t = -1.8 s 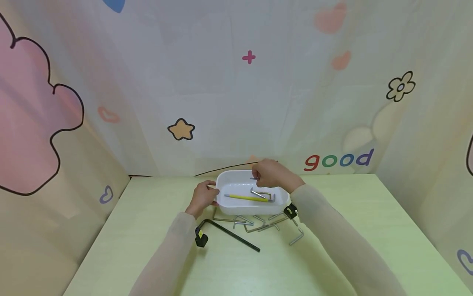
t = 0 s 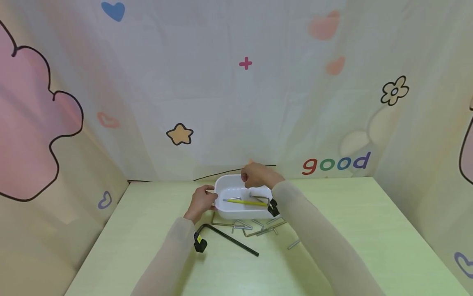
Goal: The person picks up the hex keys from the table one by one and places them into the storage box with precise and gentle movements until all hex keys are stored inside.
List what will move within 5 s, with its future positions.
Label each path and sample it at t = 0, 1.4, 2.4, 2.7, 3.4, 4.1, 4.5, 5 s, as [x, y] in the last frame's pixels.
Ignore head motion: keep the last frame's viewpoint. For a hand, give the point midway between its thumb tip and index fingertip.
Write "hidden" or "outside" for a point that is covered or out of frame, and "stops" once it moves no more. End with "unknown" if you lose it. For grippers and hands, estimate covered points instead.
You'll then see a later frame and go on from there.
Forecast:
short silver hex key: [293, 244] [293, 244] [293, 244] [294, 244] [286, 238] [281, 214] [276, 200] [263, 184]
right hand: [248, 182] [270, 209] [292, 236] [293, 236] [288, 234] [282, 212] [275, 201] [265, 186]

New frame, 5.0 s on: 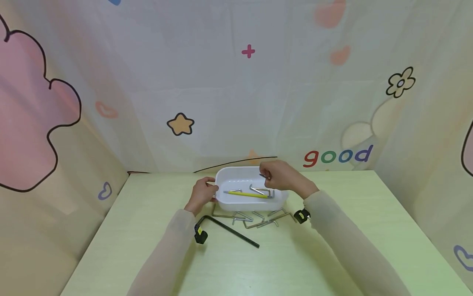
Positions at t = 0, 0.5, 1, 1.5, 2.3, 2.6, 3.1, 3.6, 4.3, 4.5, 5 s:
short silver hex key: [265, 176] [256, 173] [252, 190] stops
right hand: [266, 178] [257, 174] [254, 175] [254, 179] [267, 200] [272, 210] [274, 221] [275, 220] stops

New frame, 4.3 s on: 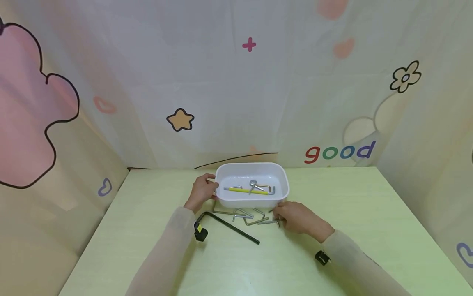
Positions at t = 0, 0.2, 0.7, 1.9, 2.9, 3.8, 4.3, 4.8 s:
long bronze-tinted hex key: [276, 220] [277, 220] [277, 219] [262, 179] [257, 170] [253, 186] stops
right hand: [280, 216] [282, 217] [279, 216] [265, 178] [251, 166] [248, 171] [249, 173] [252, 180]

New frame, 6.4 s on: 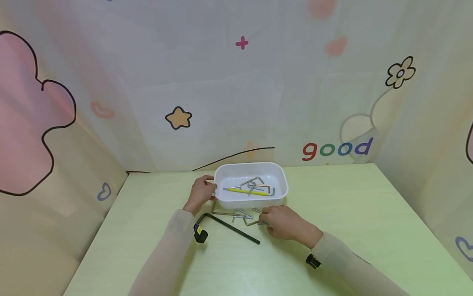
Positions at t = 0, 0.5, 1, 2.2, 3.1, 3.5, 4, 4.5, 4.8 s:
medium silver hex key: [262, 224] [262, 226] [264, 223] [252, 179] [250, 165] [252, 167] [252, 172] [246, 183] [246, 183]
right hand: [266, 220] [264, 221] [267, 218] [256, 177] [251, 167] [254, 169] [255, 171] stops

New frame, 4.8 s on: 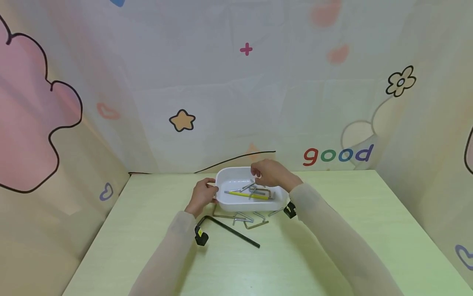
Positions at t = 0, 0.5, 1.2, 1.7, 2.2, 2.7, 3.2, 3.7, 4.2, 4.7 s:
gray steel hex key: [276, 213] [276, 213] hidden hidden [270, 213] [275, 215] [283, 229] [281, 225] [280, 221] [277, 207]
right hand: [256, 177] [259, 184] [264, 203] [269, 215] [271, 215] [275, 215] [278, 219] [283, 221] [279, 219] [276, 207]

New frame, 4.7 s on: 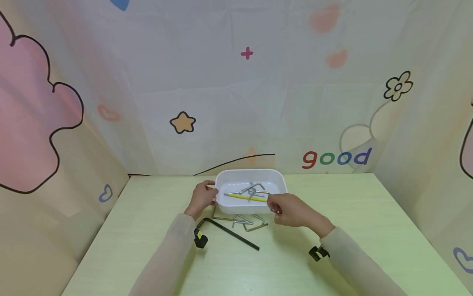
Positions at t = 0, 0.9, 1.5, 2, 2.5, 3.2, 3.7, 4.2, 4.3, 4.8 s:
gray steel hex key: [276, 210] [271, 186] [263, 177] [253, 184] [248, 191] stops
right hand: [276, 209] [264, 179] [258, 173] [255, 175] [259, 174] [276, 180] [283, 181] stops

